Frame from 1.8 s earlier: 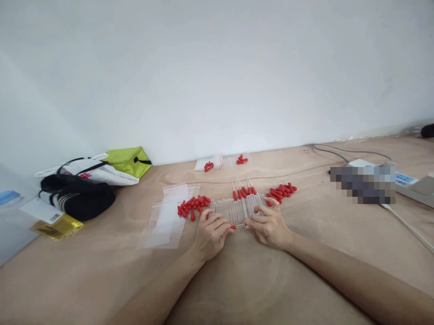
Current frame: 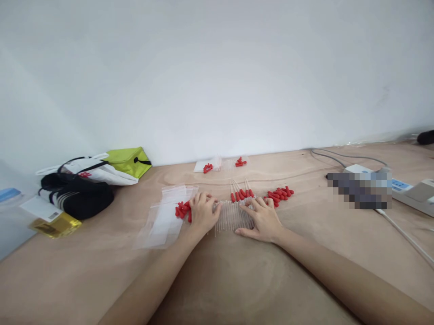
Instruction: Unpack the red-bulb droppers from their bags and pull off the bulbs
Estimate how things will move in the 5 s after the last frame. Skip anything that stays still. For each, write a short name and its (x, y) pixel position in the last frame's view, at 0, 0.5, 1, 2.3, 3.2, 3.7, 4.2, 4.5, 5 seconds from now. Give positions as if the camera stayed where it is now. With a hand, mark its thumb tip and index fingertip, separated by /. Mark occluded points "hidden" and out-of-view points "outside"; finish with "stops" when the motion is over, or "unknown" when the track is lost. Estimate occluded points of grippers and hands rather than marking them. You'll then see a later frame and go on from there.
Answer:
red rubber bulb: (233, 198) (232, 196) (219, 218) (217, 222) (178, 207) hidden hidden hidden hidden
clear dropper tube: (231, 187) (231, 186) (232, 215) (248, 210) (238, 211) hidden hidden hidden hidden
red rubber bulb: (237, 197) (237, 197) (237, 197) (237, 197) (237, 197) (237, 197) (227, 196) (220, 196) (227, 221)
clear dropper tube: (235, 187) (235, 187) (235, 187) (235, 187) (235, 187) (235, 187) (231, 183) (228, 189) (236, 221)
left hand: (220, 202)/(217, 203) (231, 191)/(226, 195) (221, 217)/(219, 219) (217, 223)/(220, 223) (186, 202)/(184, 199) (221, 200)/(219, 203) (233, 188)/(229, 193) (218, 200)/(217, 202) (225, 223)/(227, 219)
right hand: (237, 231)/(240, 207) (248, 207)/(249, 205) (241, 222)/(239, 204) (253, 213)/(250, 212) (231, 226)/(236, 214) (252, 204)/(250, 202) (256, 203)/(253, 203) (254, 205)/(254, 195) (239, 222)/(234, 218)

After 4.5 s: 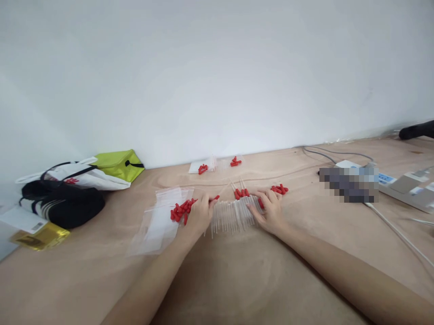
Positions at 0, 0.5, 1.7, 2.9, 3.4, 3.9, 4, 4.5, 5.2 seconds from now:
red rubber bulb: (216, 198) (224, 223) (218, 231) (180, 212) hidden hidden hidden hidden hidden
clear dropper tube: (224, 190) (233, 222) (230, 228) (234, 212) hidden hidden hidden hidden hidden
red rubber bulb: (237, 195) (237, 195) (237, 195) (237, 195) (238, 194) (220, 188) (214, 191) (223, 224) (224, 232)
clear dropper tube: (233, 186) (233, 186) (233, 186) (233, 186) (233, 185) (226, 179) (219, 179) (233, 222) (232, 231)
left hand: (214, 201)/(213, 203) (222, 225)/(224, 220) (214, 231)/(217, 235) (187, 208)/(186, 204) (237, 194)/(230, 198) (221, 191)/(219, 194) (213, 196)/(213, 197) (220, 226)/(220, 226) (224, 231)/(225, 236)
right hand: (250, 205)/(250, 195) (236, 222)/(231, 219) (244, 227)/(242, 229) (225, 228)/(231, 214) (257, 205)/(255, 208) (257, 204)/(254, 205) (257, 205)/(254, 202) (236, 223)/(233, 219) (239, 229)/(238, 230)

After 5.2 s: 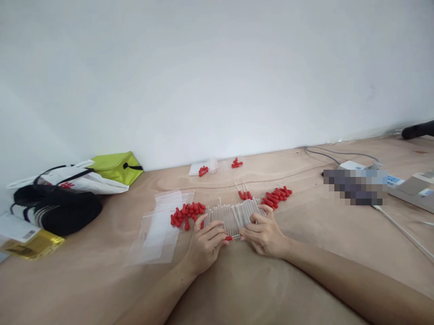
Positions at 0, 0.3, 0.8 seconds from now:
red rubber bulb: (228, 238) (228, 238) (194, 206)
clear dropper tube: (237, 237) (237, 237) (245, 211)
left hand: (228, 237)/(228, 242) (226, 237)/(228, 243) (197, 219)/(201, 214)
right hand: (243, 235)/(242, 236) (244, 235)/(242, 236) (252, 215)/(248, 216)

